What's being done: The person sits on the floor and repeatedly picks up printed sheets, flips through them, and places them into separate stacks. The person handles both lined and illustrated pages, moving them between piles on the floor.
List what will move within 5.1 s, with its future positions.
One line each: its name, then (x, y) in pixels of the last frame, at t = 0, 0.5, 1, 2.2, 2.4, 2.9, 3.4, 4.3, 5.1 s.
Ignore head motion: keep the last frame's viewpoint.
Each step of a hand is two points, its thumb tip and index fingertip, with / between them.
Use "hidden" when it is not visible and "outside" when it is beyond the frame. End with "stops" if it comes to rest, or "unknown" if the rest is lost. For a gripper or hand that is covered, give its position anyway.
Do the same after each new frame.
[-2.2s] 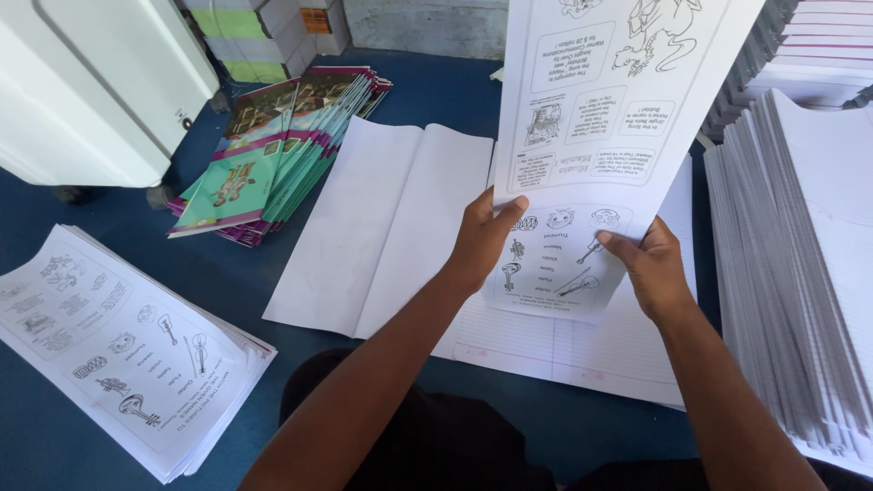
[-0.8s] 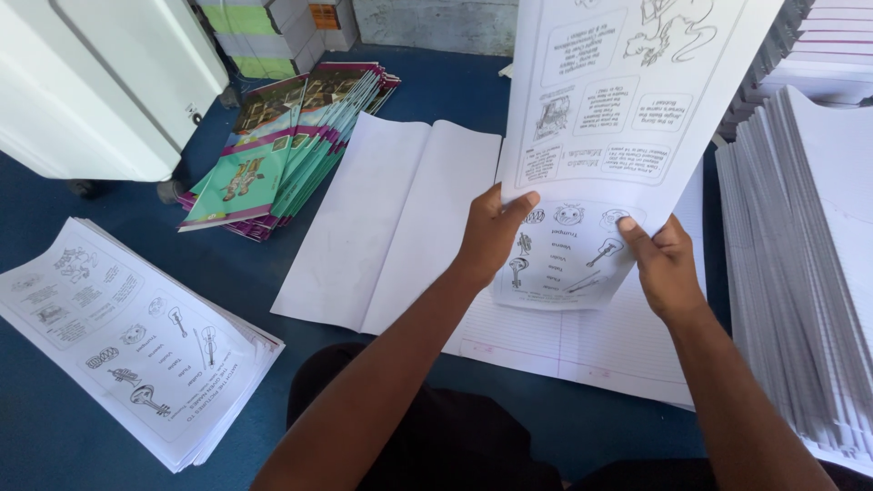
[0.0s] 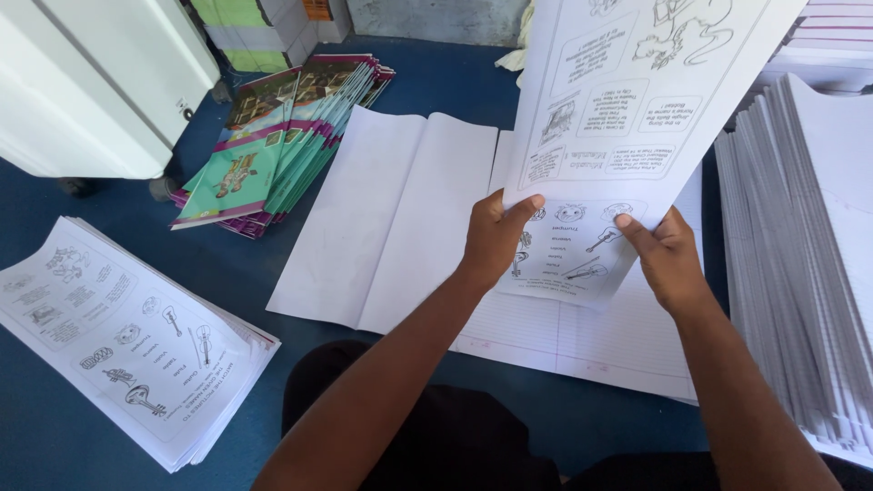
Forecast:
folded illustrated sheet bundle: (607, 143) (550, 159) (542, 180) (537, 234) (539, 231) (509, 199) (409, 125) (137, 205) (68, 318)
left hand: (540, 200)/(544, 199) (512, 176)/(513, 173) (507, 222)/(509, 220) (502, 310)/(498, 298) (498, 307)/(494, 291) (475, 289)/(473, 273) (376, 250)/(376, 224) (146, 364)/(138, 335) (106, 410)/(97, 401)
right hand: (618, 217)/(623, 202) (595, 262)/(597, 254) (583, 268)/(584, 262) (572, 296)/(574, 294) (573, 299)/(579, 292) (559, 272)/(568, 253) (479, 226)/(477, 199) (252, 281)/(234, 253) (170, 321)/(161, 304)

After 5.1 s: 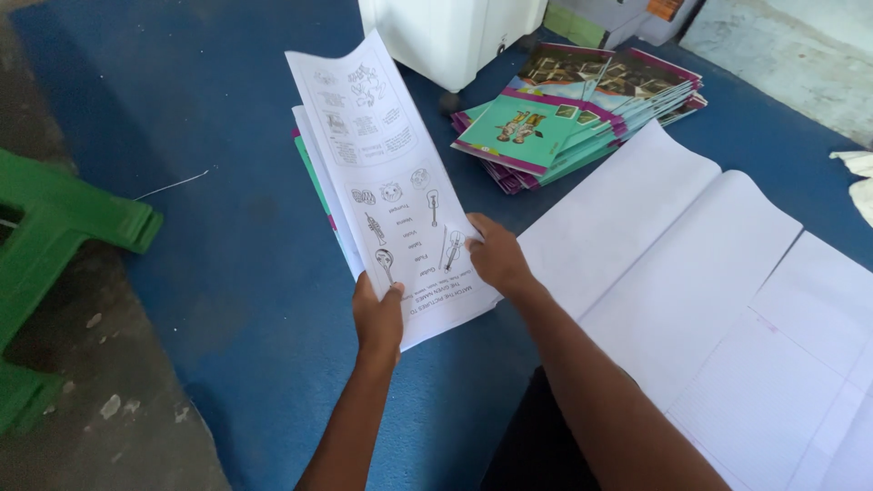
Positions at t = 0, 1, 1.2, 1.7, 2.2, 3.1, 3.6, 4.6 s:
folded illustrated sheet bundle: (386, 184) (374, 204) (372, 203) (370, 201) (380, 194) stops
open stack of lined sheets: (812, 375) (812, 375) (812, 375) (812, 375) (812, 375) (812, 375) (835, 408) (846, 418)
left hand: (397, 285)/(388, 271) (393, 300)/(369, 285) (396, 304)/(367, 280) (395, 303)/(346, 278) (411, 291)/(358, 259) (753, 319)/(760, 300) (708, 387)/(690, 368) (745, 418)/(709, 407)
right hand: (470, 240)/(465, 220) (448, 253)/(456, 224) (448, 253)/(457, 223) (444, 251)/(469, 237) (461, 215)/(493, 204) (754, 322)/(779, 305) outside outside

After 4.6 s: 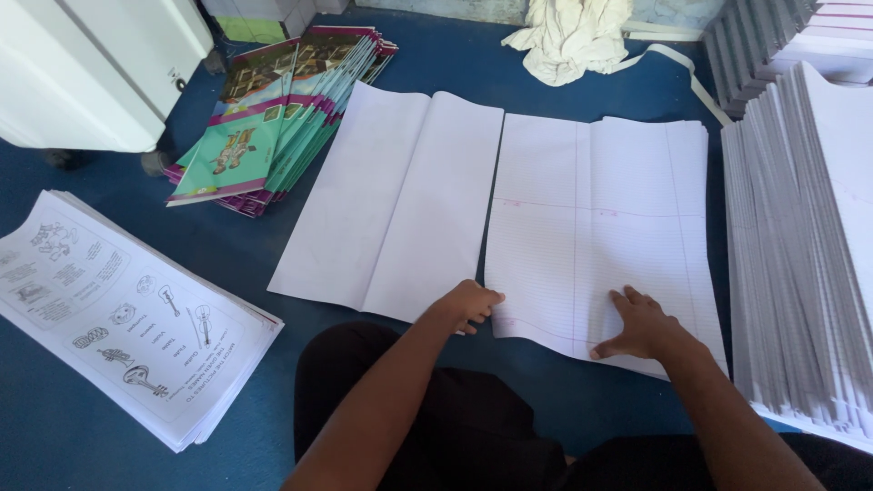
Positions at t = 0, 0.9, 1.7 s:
left hand: (503, 297)/(489, 303) (512, 282)/(508, 290) (505, 264)/(496, 278)
right hand: (595, 362)/(614, 294) (517, 333)/(522, 307) (537, 304)/(541, 309)

